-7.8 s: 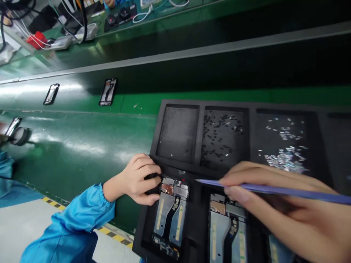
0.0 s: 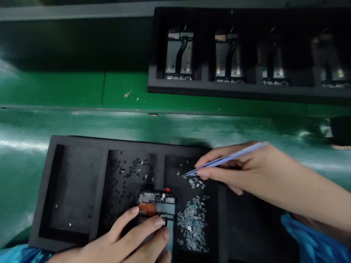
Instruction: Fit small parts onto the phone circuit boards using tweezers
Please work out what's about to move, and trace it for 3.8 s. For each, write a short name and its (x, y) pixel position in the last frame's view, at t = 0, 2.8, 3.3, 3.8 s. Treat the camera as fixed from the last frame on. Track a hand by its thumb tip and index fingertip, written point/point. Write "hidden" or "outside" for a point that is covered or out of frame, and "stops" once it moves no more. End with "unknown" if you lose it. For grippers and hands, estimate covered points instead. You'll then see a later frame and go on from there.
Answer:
lavender tweezers: (226, 159) hidden outside hidden

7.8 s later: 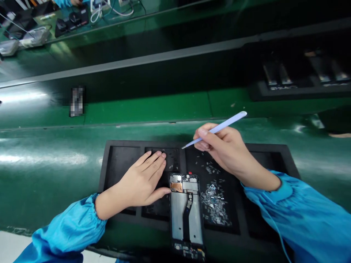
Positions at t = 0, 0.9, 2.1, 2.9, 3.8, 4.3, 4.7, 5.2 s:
lavender tweezers: (215, 130) (193, 153) (208, 159) (204, 167) (199, 154) (219, 117) (239, 107) (229, 107)
open phone with circuit board: (186, 215) (187, 207) (183, 212) (188, 214) (190, 217) (194, 180) (199, 141) (217, 63)
left hand: (170, 190)/(167, 165) (181, 227)/(191, 212) (167, 195)/(170, 185) (173, 196)/(174, 180) (170, 195)/(174, 180) unknown
right hand: (200, 131)/(198, 141) (171, 156)/(170, 159) (180, 166)/(178, 172) (180, 173)/(179, 180) (182, 162)/(183, 172) (207, 108)/(200, 118) (233, 95)/(219, 99) (225, 95)/(215, 99)

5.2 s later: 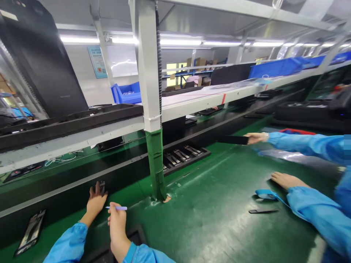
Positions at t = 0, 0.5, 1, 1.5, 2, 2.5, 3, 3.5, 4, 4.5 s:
lavender tweezers: (117, 208) (116, 207) (121, 205) (100, 237) (109, 255) (109, 254) (107, 252) outside outside (87, 260)
open phone with circuit board: (100, 190) (102, 201) stops
open phone with circuit board: (32, 230) (39, 219) outside outside outside outside outside outside outside outside
left hand: (106, 193)/(102, 187) (56, 212)/(36, 212) outside outside outside outside outside outside outside outside
right hand: (110, 203)/(109, 205) (108, 203)/(109, 204) (112, 201)/(114, 200) (84, 251)/(93, 246) outside outside outside outside outside outside

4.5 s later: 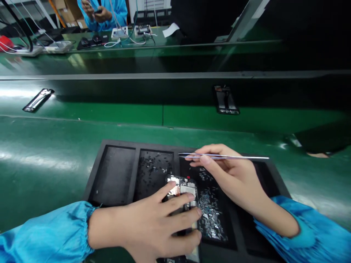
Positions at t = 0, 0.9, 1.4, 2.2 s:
lavender tweezers: (224, 156) (186, 153) (185, 154) (206, 170)
open phone with circuit board: (183, 217) (182, 209) (183, 213) (185, 226)
left hand: outside/(197, 233) (184, 249)/(196, 228) (186, 254)/(197, 231) (172, 191)/(172, 182)
right hand: (198, 155)/(195, 156) (171, 155)/(169, 158) (172, 155)/(170, 159) (191, 166)/(199, 173)

